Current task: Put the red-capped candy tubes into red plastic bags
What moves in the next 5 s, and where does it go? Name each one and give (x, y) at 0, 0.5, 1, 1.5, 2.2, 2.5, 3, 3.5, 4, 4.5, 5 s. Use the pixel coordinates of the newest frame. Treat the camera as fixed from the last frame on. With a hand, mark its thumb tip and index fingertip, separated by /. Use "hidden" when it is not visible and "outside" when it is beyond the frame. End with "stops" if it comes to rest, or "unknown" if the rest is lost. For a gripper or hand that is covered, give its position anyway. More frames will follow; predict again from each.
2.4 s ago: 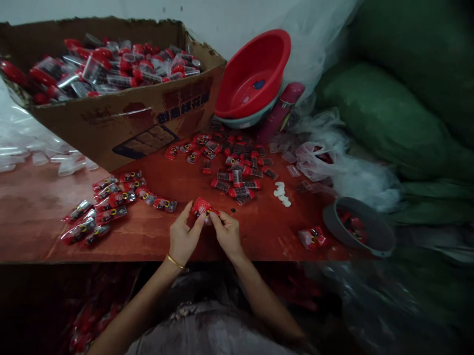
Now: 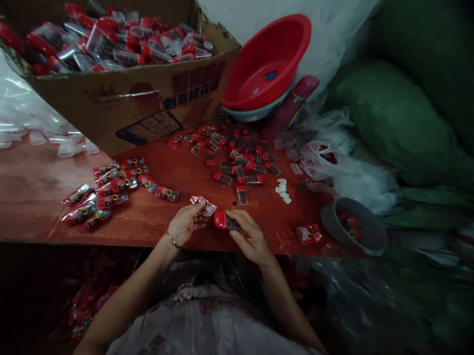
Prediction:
red plastic bag: (203, 205) (202, 205) (205, 201) (199, 202) (200, 191) (202, 198) (190, 200) (136, 192) stops
red-capped candy tube: (226, 221) (222, 219) (221, 214) (213, 213) (211, 204) (213, 206) (196, 209) hidden hidden hidden hidden
red plastic bag: hidden hidden hidden hidden hidden hidden hidden (201, 208) (205, 199) (212, 194) (220, 188)
red-capped candy tube: (242, 195) (242, 195) (242, 195) (242, 195) (242, 195) (242, 195) (242, 195) (239, 194) (228, 200) (232, 200) hidden
left hand: (207, 199)/(208, 207) (211, 204)/(209, 207) (217, 211)/(211, 205) (217, 209)/(215, 204) (207, 207)/(214, 214) (211, 210)/(217, 217) (199, 201)/(204, 202) (118, 192)/(143, 186) (204, 202)/(205, 197) (208, 200)/(209, 190) (210, 198)/(208, 199)
right hand: (231, 230)/(224, 213) (228, 229)/(222, 212) (223, 221)/(221, 205) (213, 222)/(210, 218) (214, 215)/(211, 214) (212, 213)/(210, 213) (198, 216)/(199, 219) (239, 199)/(240, 189) (228, 206)/(231, 195) (214, 198)/(212, 204) (228, 191)/(222, 200)

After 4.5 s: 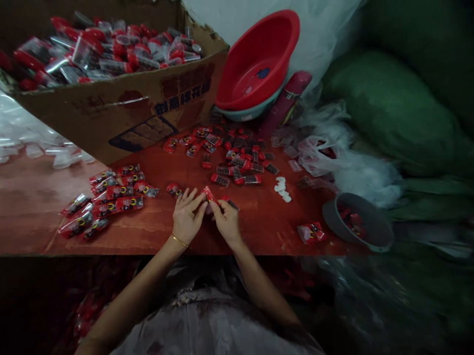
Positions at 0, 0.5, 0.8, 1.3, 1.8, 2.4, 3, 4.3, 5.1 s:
red plastic bag: (209, 197) (217, 191) (219, 196) (204, 201) (200, 203) (205, 208) (200, 202) (186, 205) (182, 213)
red-capped candy tube: (229, 203) hidden hidden hidden (228, 205) (220, 224) (214, 215) (199, 213) (194, 218)
left hand: (205, 204)/(205, 193) (207, 201)/(206, 203) (206, 196)/(201, 181) (206, 196)/(202, 203) (198, 194)/(194, 204) (207, 202)/(205, 210) (212, 211)/(208, 204) (204, 207)/(209, 205) (199, 214)/(209, 213)
right hand: (211, 202)/(209, 208) (224, 193)/(220, 202) (227, 193)/(224, 205) (222, 203)/(218, 205) (231, 209)/(230, 201) (225, 223)/(218, 222) (219, 215)/(213, 213) (208, 217)/(202, 213) (194, 221)/(206, 225)

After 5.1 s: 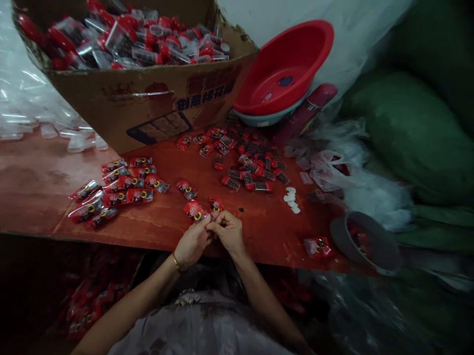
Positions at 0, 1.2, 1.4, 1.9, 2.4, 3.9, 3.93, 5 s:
red plastic bag: (196, 211) (123, 222) stops
red plastic bag: (216, 205) (220, 198) (223, 194) (216, 204) (212, 205) (220, 194) stops
red-capped candy tube: hidden (244, 202) (244, 202) (244, 202) (243, 203) (232, 216) (232, 216) (231, 211)
left hand: (211, 214)/(220, 214) (215, 203)/(218, 197) (219, 203)/(219, 192) (221, 207)/(219, 208) (215, 200)/(213, 204) (225, 210)/(225, 213) (225, 210)/(225, 213) (228, 212)/(231, 219)
right hand: (206, 221)/(216, 226) (230, 211)/(229, 205) (226, 204)/(222, 205) (223, 210)/(222, 222) (245, 208)/(246, 194) (231, 224)/(227, 229) (231, 223)/(227, 228) (230, 221)/(224, 226)

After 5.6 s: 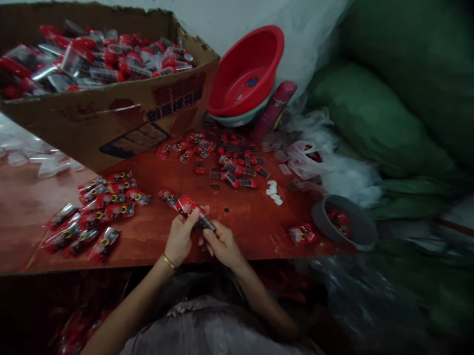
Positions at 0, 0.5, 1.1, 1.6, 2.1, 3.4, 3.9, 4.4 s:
red plastic bag: (187, 207) (191, 212) (191, 215) (195, 219) (153, 223) hidden hidden hidden
bunch of filled red candy bags: (178, 149) (178, 149) (178, 149) (178, 149) (178, 149) (176, 151) (163, 170) (160, 184)
left hand: (200, 212)/(208, 215) (207, 214)/(213, 214) (208, 221)/(219, 226) (211, 226)/(218, 228) (168, 222)/(171, 231) unknown
right hand: (203, 229)/(202, 235) (207, 232)/(206, 239) (203, 233)/(207, 242) (199, 236)/(208, 242) (180, 226)/(186, 205) (176, 136)/(188, 130) (154, 161)/(158, 154) (205, 143)/(208, 140)

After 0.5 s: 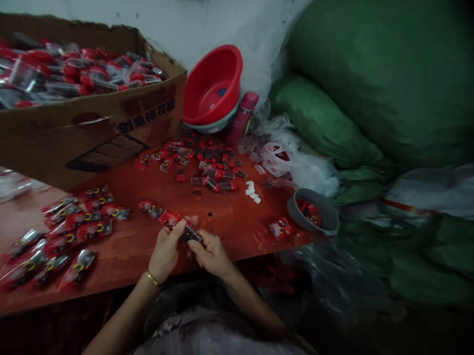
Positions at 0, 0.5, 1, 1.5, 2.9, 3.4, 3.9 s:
red plastic bag: (172, 221) (173, 224) (177, 227) (134, 237) hidden hidden hidden
bunch of filled red candy bags: (157, 159) (157, 159) (157, 159) (157, 159) (157, 160) (144, 180) (142, 195)
left hand: (187, 221)/(195, 220) (189, 228)/(202, 231) (192, 232)/(201, 234) (149, 234)/(154, 243) unknown
right hand: (189, 239)/(190, 246) (185, 240)/(192, 249) (182, 244)/(192, 249) (164, 237)/(169, 214) (156, 145)/(168, 139) (133, 172)/(138, 164) (185, 151)/(189, 147)

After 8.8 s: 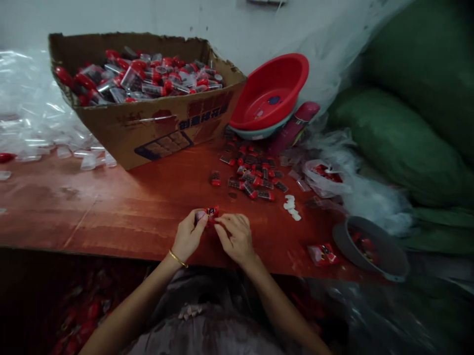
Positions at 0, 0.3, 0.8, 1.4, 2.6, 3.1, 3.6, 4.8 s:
red plastic bag: (208, 214) (206, 219) (195, 210) (191, 208) (193, 200) (187, 204) (187, 203) (178, 196)
left hand: (208, 215)/(208, 214) (205, 222)/(206, 212) (191, 215)/(193, 212) (185, 213)/(184, 208) (183, 196)/(193, 207) (178, 198)/(186, 188) (187, 196)/(186, 193) (176, 184)/(175, 189)
right hand: (216, 225)/(213, 220) (212, 222)/(210, 223) (250, 213)/(248, 207) (193, 202)/(192, 208) (199, 193)/(194, 206) (191, 193)/(190, 209) unknown

